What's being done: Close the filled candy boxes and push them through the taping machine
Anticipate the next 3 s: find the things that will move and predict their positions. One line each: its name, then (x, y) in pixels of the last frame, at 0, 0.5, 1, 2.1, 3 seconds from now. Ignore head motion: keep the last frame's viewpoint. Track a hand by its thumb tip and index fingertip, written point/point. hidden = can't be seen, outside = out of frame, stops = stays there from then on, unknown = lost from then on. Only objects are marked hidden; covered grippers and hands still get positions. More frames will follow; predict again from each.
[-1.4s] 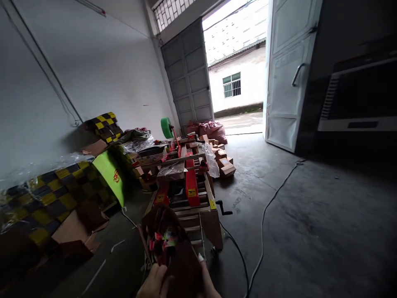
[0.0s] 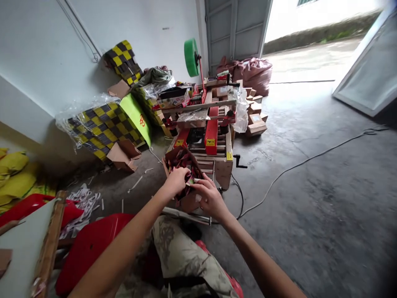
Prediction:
left hand: (185, 179)/(191, 175) (186, 179)/(193, 166) (178, 196)/(182, 194) (170, 155)/(166, 143) (185, 157)/(182, 162)
right hand: (204, 198)/(191, 186) (191, 183)/(190, 173) (192, 183)/(191, 175) (184, 181)/(187, 171) (174, 176)/(176, 167)

